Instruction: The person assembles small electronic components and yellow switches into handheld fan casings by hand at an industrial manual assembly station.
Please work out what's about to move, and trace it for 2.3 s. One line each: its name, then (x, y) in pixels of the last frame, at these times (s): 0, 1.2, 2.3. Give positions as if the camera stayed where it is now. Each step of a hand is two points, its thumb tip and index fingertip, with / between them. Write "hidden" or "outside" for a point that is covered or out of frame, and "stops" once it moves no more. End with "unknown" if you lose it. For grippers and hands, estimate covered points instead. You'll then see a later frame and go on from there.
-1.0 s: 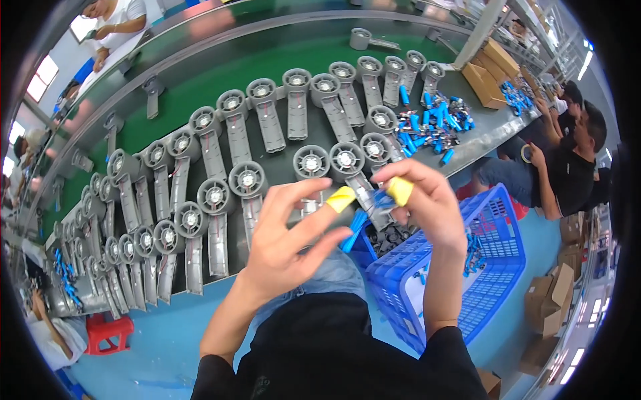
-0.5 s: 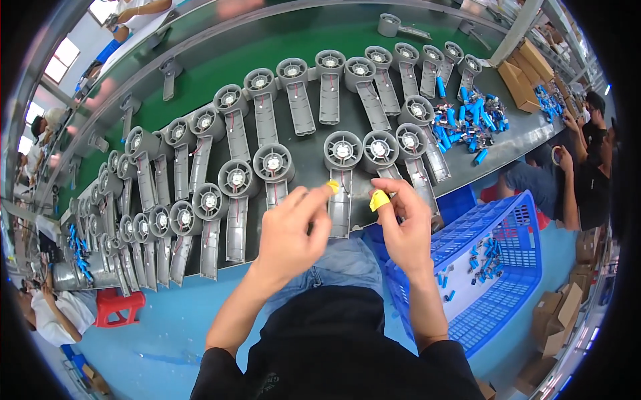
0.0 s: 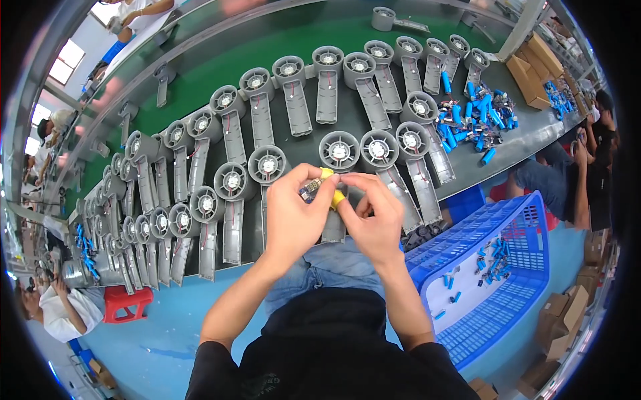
blue battery with circuit board: (311, 189) (322, 191) (325, 199)
gray handheld fan casing: (339, 170) (339, 170) (328, 182)
left hand: (334, 180)/(327, 178) (314, 200)/(317, 185) (306, 208)/(322, 189)
right hand: (345, 199)/(346, 181) (331, 201)/(338, 186) (331, 204)/(336, 193)

